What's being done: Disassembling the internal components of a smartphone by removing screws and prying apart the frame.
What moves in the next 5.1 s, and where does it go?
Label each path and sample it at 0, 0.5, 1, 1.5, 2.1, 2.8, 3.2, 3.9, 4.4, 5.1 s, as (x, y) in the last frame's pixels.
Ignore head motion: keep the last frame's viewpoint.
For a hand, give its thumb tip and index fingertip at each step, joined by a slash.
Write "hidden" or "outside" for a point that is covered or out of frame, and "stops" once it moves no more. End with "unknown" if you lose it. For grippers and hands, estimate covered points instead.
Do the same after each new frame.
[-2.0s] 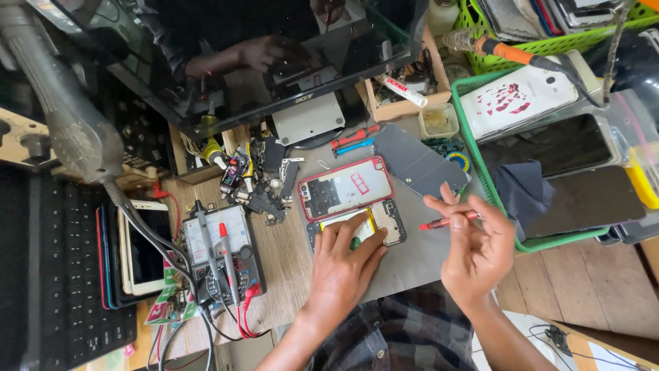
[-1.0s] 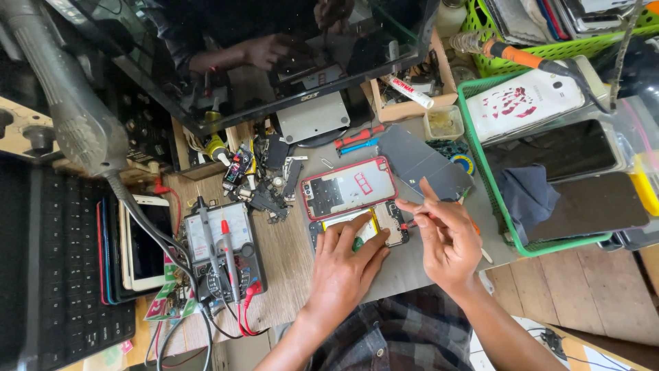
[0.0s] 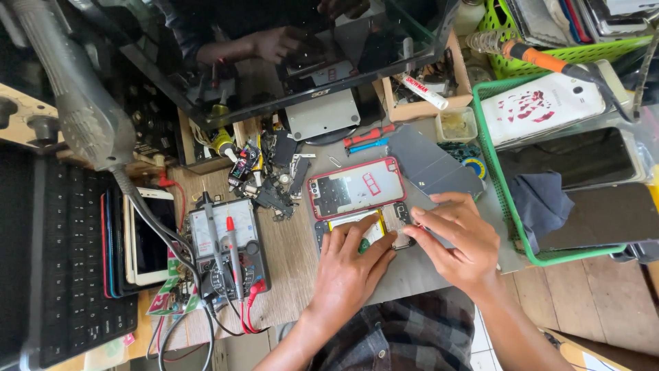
copper-red precision screwdriver: (429, 227) (425, 224) (428, 228) (432, 222) (430, 230) (474, 215) (459, 215) (446, 218) stops
left hand: (394, 250)/(394, 233) (395, 250)/(395, 233) (394, 251)/(395, 234) (394, 250)/(395, 235) (394, 251)/(395, 235) (388, 224)/(389, 219) (362, 203)/(361, 189) (376, 264)/(361, 230) (395, 251)/(389, 238) (393, 251)/(388, 240)
right hand: (410, 227)/(419, 214) (424, 230)/(420, 204) (413, 232)/(424, 208) (427, 229)/(436, 192) (421, 230)/(429, 205) (458, 210)/(492, 177) (435, 213)/(431, 190) (421, 250)/(417, 223) (447, 267)/(449, 239) (454, 262)/(449, 242)

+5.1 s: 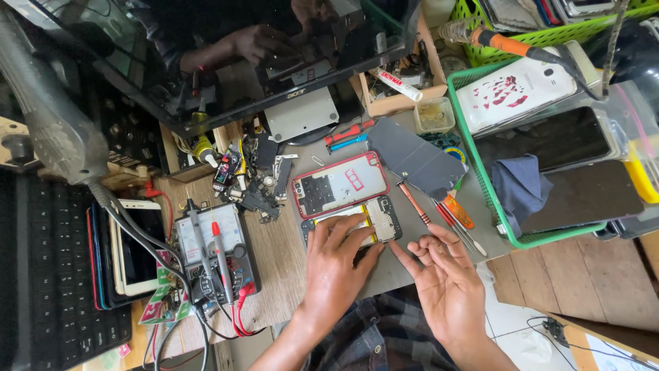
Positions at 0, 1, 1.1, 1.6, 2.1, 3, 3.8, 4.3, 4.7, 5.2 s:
silver and black motherboard cover plate: (384, 218) (384, 218) (384, 218) (384, 218) (384, 218) (384, 218) (384, 218) (383, 215) (378, 190) (371, 161)
left hand: (378, 242)/(372, 232) (380, 241)/(372, 233) (381, 241)/(373, 231) (380, 241)/(374, 230) (383, 235)/(373, 229) (380, 233)/(368, 232) (380, 231)/(373, 225) (383, 235)/(375, 227) (372, 245)/(360, 228) (337, 256)/(326, 238)
right hand: (436, 249)/(431, 230) (446, 243)/(428, 227) (447, 244)/(424, 230) (448, 243)/(416, 232) (454, 244)/(417, 235) (463, 245)/(424, 238) (448, 254)/(438, 241) (405, 246)/(391, 222) (408, 206)/(404, 195) (376, 148)/(372, 141)

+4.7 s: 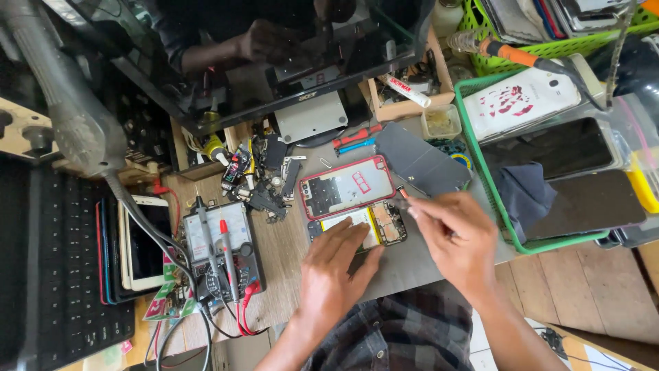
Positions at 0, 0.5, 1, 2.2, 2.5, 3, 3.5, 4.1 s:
opened smartphone with exposed battery: (357, 229) (356, 229) (357, 229) (356, 233) (358, 237) (367, 244) (352, 245) (360, 255)
silver and black motherboard cover plate: (384, 192) (378, 164) stops
left hand: (379, 247)/(367, 229) (343, 256)/(333, 239) (338, 258)/(321, 225) (338, 264)/(319, 236) (343, 270)/(316, 221) (365, 279)/(352, 251) (316, 221)/(386, 224) (331, 242)/(382, 223)
right hand: (415, 208)/(411, 197) (383, 152)/(379, 145) (404, 254)/(401, 221) (388, 253)/(403, 205) (401, 250)/(401, 210) (396, 225)/(388, 196) (391, 212)/(387, 181) (382, 236)/(383, 205)

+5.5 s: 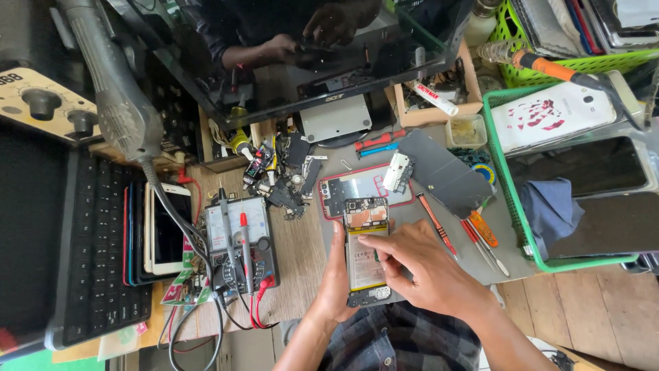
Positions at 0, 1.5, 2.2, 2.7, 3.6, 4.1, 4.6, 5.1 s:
left hand: (335, 225)/(391, 223) (336, 222)/(394, 226) (340, 220)/(394, 226) (340, 218)/(387, 215) (340, 217)/(366, 219) (345, 216)/(390, 223) (347, 217)/(390, 226) (345, 218)/(370, 221)

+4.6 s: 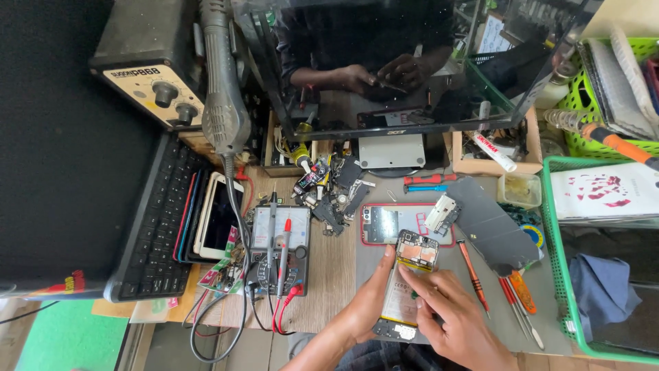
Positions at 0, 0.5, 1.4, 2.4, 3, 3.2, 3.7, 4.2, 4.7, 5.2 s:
opened smartphone with exposed battery: (407, 285) (407, 285) (400, 283) (399, 289) (395, 287) (397, 288) (396, 288) (398, 297) stops
left hand: (390, 247)/(427, 265) (390, 247)/(407, 255) (377, 250)/(432, 267) (383, 269)/(427, 290) (370, 268)/(423, 282) (377, 266)/(426, 284) (379, 268)/(424, 286) (393, 285)/(422, 309) (398, 282)/(424, 311) (404, 283)/(376, 281)
right hand: (418, 301)/(403, 266) (422, 301)/(403, 271) (429, 297)/(422, 296) (424, 294)/(421, 279) (411, 294)/(439, 312) (417, 296)/(438, 315) (417, 292)/(434, 315) (417, 298)/(431, 322) stops

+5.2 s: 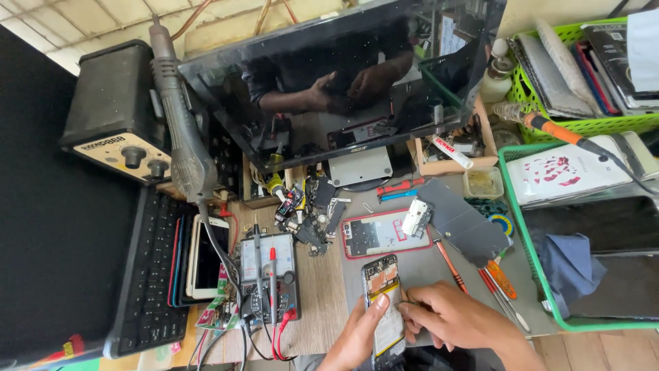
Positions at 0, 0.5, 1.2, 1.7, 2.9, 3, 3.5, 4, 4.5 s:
opened smartphone with exposed battery: (385, 309) (377, 315) (378, 316) (378, 312) (388, 311) (391, 312) (391, 307) (376, 314) (373, 317)
left hand: (385, 293)/(366, 293) (379, 321)/(407, 321) (376, 311)/(404, 322) (377, 295)/(403, 315) (400, 302)/(388, 304) (405, 303)/(389, 305) (403, 304)/(387, 302) (378, 303)/(399, 283) (365, 308)/(396, 293)
right hand: (399, 307)/(415, 329) (398, 317)/(414, 338) (400, 318)/(409, 341) (401, 313)/(410, 331) (410, 318)/(411, 319) (414, 320)/(414, 319) (405, 309)/(405, 331) (405, 321)/(409, 324) (403, 314)/(401, 331)

